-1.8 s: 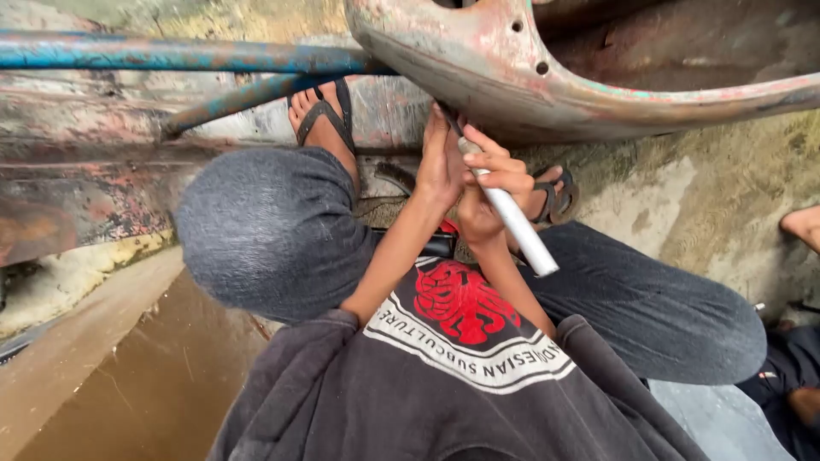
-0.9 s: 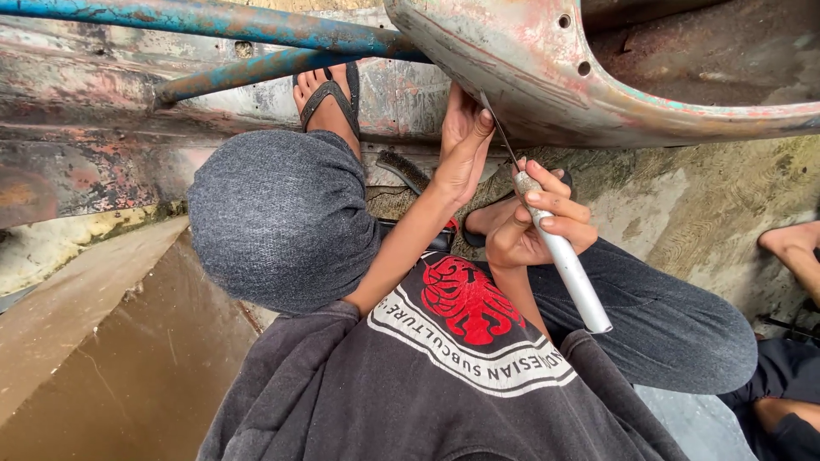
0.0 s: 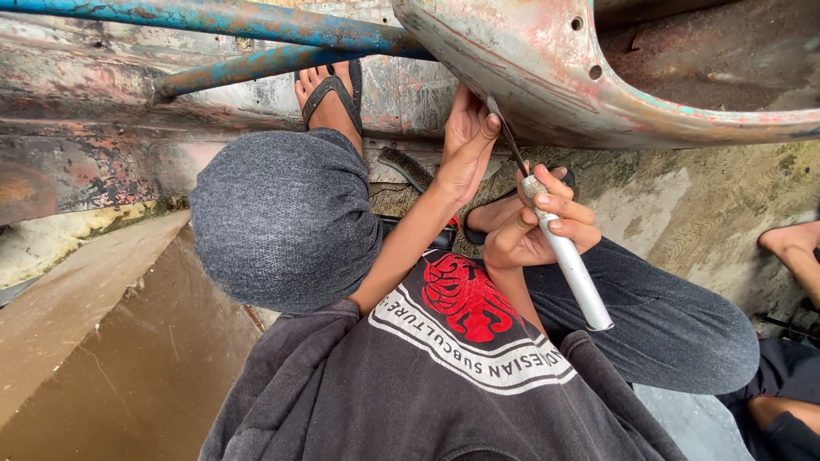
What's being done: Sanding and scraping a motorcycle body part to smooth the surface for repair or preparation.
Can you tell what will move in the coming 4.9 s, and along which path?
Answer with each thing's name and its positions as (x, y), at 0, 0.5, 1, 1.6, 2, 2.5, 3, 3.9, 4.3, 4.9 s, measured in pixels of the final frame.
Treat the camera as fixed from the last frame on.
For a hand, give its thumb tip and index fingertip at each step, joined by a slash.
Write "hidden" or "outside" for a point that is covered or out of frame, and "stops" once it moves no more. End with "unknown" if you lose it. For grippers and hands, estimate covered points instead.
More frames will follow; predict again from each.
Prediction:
metal scraper with silver-white handle: (547, 215) (544, 210) (549, 214) (525, 208) (538, 215) (543, 217) (537, 204) stops
left hand: (502, 122)/(485, 71) (491, 115)/(486, 75) (504, 122)/(491, 73) (467, 110)/(468, 74) (494, 115)/(466, 65) (499, 121)/(479, 67) (483, 112)/(480, 66) (485, 105)/(452, 56) (484, 103)/(437, 56) (490, 105)/(418, 60)
right hand: (531, 204)/(561, 218) (528, 187)/(556, 206) (537, 197)/(562, 217) (507, 197)/(529, 205) (538, 213)/(560, 212) (530, 198)/(563, 219) (525, 193)/(553, 203) (531, 190)/(560, 201) (530, 185)/(559, 198) (527, 192)/(557, 201)

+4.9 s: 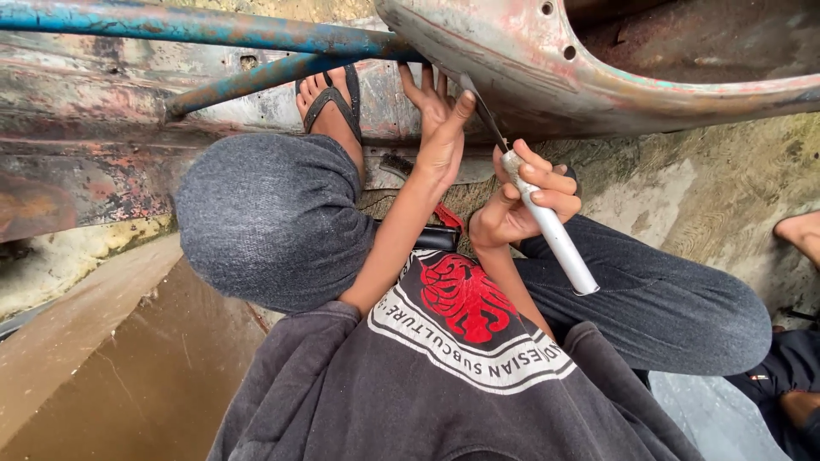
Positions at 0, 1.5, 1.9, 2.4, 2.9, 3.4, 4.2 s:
metal scraper with silver-white handle: (528, 187) (511, 191) (494, 187) (573, 194) (536, 174) (490, 139) (456, 101)
left hand: (475, 99)/(404, 62) (467, 118)/(458, 106) (472, 117)/(475, 108) unknown
right hand: (510, 179)/(542, 187) (501, 202)/(537, 201) (554, 292)/(518, 204) (527, 209)/(554, 192) (528, 204)/(545, 173) (483, 148)/(474, 144) (445, 108)/(436, 90)

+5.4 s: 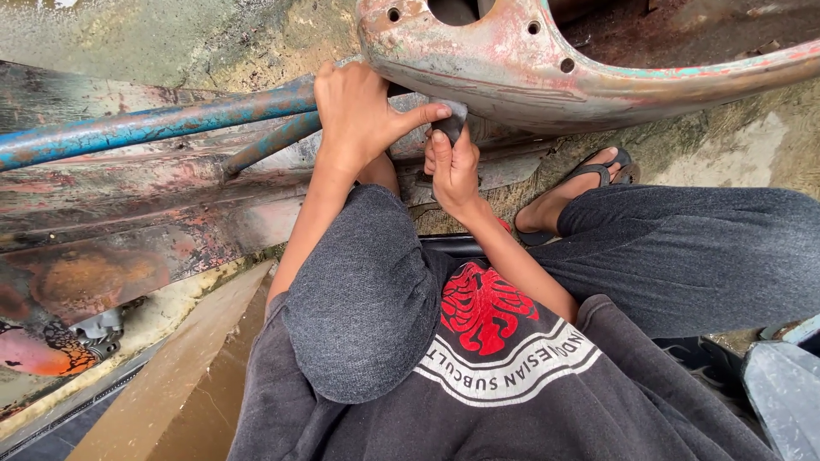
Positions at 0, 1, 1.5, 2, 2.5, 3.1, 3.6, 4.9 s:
left hand: (452, 113)/(383, 96) (441, 104)/(400, 83) (450, 118)/(379, 101) (448, 117)/(386, 96) (446, 116)/(395, 90) (446, 115)/(397, 91) (442, 114)/(404, 86) (445, 113)/(405, 83)
right hand: (436, 136)/(428, 128) (431, 133)/(424, 122) (439, 149)/(430, 144) (442, 146)/(433, 141) (443, 148)/(437, 144) (443, 147)/(437, 135) (442, 149)/(437, 137) (445, 148)/(441, 141)

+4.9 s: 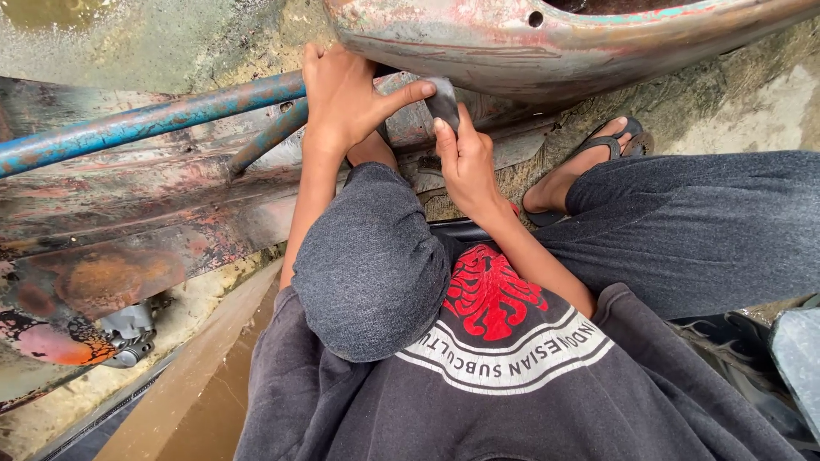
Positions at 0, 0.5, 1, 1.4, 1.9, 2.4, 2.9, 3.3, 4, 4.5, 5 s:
metal scraper with silver-white handle: (445, 111) (445, 112) (444, 107) (447, 112) (451, 123) (464, 128) (484, 111) (479, 104) stops
left hand: (437, 89)/(395, 65) (436, 90)/(393, 63) (435, 88)/(393, 67) (436, 91)/(393, 68) (432, 83)/(392, 71) (448, 100)/(397, 57) (453, 90)/(403, 39) (459, 95)/(403, 38) (467, 99)/(417, 49) (467, 101)/(415, 41) (468, 102)/(414, 36)
right hand: (440, 125)/(436, 119) (441, 123)/(435, 118) (441, 122)/(437, 118) (442, 126)/(437, 123) (446, 133)/(446, 121) (457, 136)/(457, 122) (482, 124)/(490, 90) (480, 120)/(489, 82) (478, 124)/(487, 88) stops

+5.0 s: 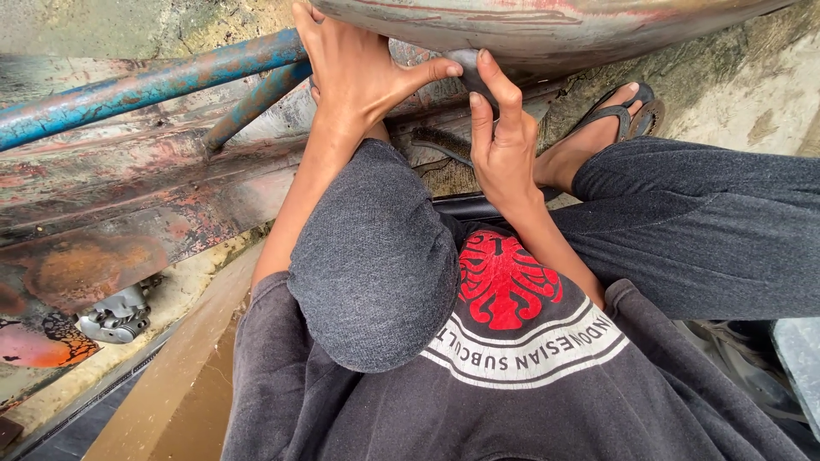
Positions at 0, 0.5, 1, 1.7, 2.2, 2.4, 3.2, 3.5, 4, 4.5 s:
metal scraper with silver-white handle: (474, 81) (475, 80) (473, 78) (466, 73) (460, 68) (458, 66) (466, 78) (471, 80) stops
left hand: (465, 72)/outside (465, 72)/(406, 1) (462, 68)/(407, 4) (460, 67)/(408, 11) (456, 61)/(409, 11) (455, 61)/(410, 9) (456, 62)/(406, 4) stops
right hand: (476, 98)/(488, 60) (473, 96)/(487, 60) (472, 95)/(487, 58) (469, 93)/(479, 57) (470, 88)/(473, 53) (468, 89)/(471, 53) (468, 98)/(481, 63) (472, 99)/(486, 63) stops

